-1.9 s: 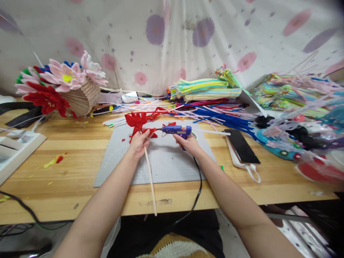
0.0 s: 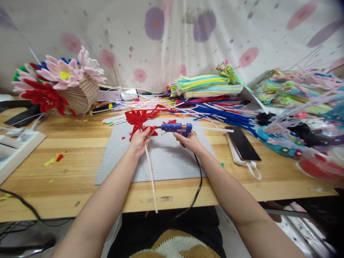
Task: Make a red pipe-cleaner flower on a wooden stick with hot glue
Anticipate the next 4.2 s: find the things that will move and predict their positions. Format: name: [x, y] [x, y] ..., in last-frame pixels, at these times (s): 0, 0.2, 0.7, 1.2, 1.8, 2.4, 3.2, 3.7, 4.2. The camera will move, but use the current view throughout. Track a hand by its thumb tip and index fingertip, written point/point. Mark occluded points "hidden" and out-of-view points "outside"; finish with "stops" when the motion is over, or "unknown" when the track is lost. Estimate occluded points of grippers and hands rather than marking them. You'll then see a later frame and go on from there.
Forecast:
blue hot glue gun: [178, 128] [180, 128] [181, 127] [179, 128] [181, 126] [180, 127] [180, 127] [199, 121] hidden
right hand: [149, 131]/[154, 138] [150, 131]/[154, 137] [151, 130]/[154, 136] [149, 131]/[153, 137] [150, 130]/[154, 136] [150, 129]/[153, 135] [149, 130]/[153, 136] [169, 123]/[171, 123] unknown

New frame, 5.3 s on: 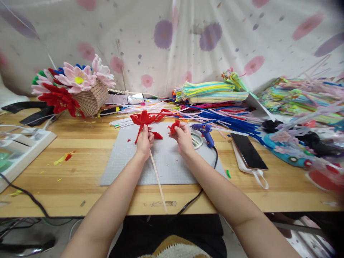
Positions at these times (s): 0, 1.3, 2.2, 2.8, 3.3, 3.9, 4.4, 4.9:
red pipe-cleaner flower on a wooden stick: [143, 123] [146, 122] [160, 133] [161, 134] [162, 133] [163, 132] [165, 131] [166, 131]
red pipe-cleaner petal: [174, 129] [167, 140] [168, 132] [167, 134] [168, 134] hidden hidden hidden
left hand: [122, 121]/[128, 128] [123, 124]/[124, 124] [137, 136]/[139, 134] [138, 140]/[140, 134] [137, 139]/[140, 135] [138, 134]/[136, 132] [138, 134]/[136, 131] [140, 134]/[139, 132]
right hand: [150, 125]/[152, 125] [143, 139]/[144, 137] [145, 132]/[148, 134] [145, 135]/[144, 135] [144, 135]/[142, 135] [144, 134]/[144, 135] [145, 132]/[147, 134] [142, 134]/[148, 123]

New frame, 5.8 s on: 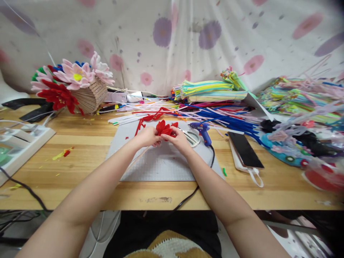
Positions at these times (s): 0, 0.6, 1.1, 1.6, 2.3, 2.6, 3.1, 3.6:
red pipe-cleaner flower on a wooden stick: [163, 130] [163, 131] [162, 134] [152, 121] [157, 128] [155, 127] stops
left hand: [140, 138]/[136, 141] [142, 140]/[140, 140] [143, 141]/[140, 144] [132, 119]/[134, 122] [139, 128]/[141, 131] [136, 128]/[142, 131] [133, 126]/[138, 129] [135, 128]/[140, 129]
right hand: [137, 134]/[138, 131] [138, 135]/[138, 132] [137, 134]/[137, 133] [137, 128]/[138, 130] [132, 130]/[134, 134] [134, 129]/[134, 135] [132, 133]/[135, 139] [133, 130]/[133, 137]

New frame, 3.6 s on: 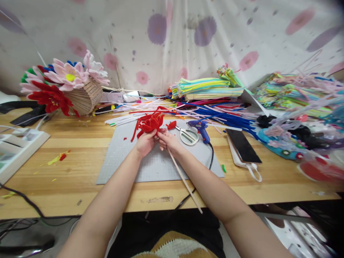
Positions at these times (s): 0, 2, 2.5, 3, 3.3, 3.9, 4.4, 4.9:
red pipe-cleaner flower on a wooden stick: [152, 125] [134, 97] [149, 136] [152, 145] [153, 145] [151, 145] [151, 146] [152, 144]
left hand: [133, 128]/[139, 129] [114, 99]/[113, 108] [118, 139]/[118, 136] [130, 148]/[127, 144] [129, 146]/[126, 145] [124, 146]/[119, 146] [122, 148]/[117, 149] [125, 145]/[118, 145]
right hand: [132, 130]/[132, 137] [140, 129]/[137, 131] [141, 131]/[136, 128] [127, 145]/[128, 131] [126, 145]/[129, 130] [125, 145]/[128, 131] [123, 147]/[124, 131] [126, 142]/[126, 123]

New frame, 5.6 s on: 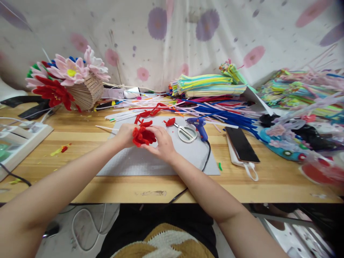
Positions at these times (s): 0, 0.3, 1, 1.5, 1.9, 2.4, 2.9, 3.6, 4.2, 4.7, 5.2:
left hand: [121, 139]/[118, 135] [122, 137]/[116, 136] [120, 138]/[119, 136] [123, 139]/[119, 137] [122, 139]/[120, 135] [119, 140]/[118, 133] [119, 133]/[114, 133] [119, 142]/[121, 137] [119, 137]/[117, 134] [119, 129]/[115, 129] [121, 140]/[125, 135]
right hand: [115, 146]/[118, 127] [123, 134]/[122, 129] [125, 138]/[125, 133] [125, 132]/[125, 132] [124, 135]/[124, 126] [117, 147]/[119, 125] [112, 156]/[127, 115] [118, 159]/[122, 118] [116, 154]/[126, 114] [123, 131]/[132, 113] [133, 133]/[135, 111]

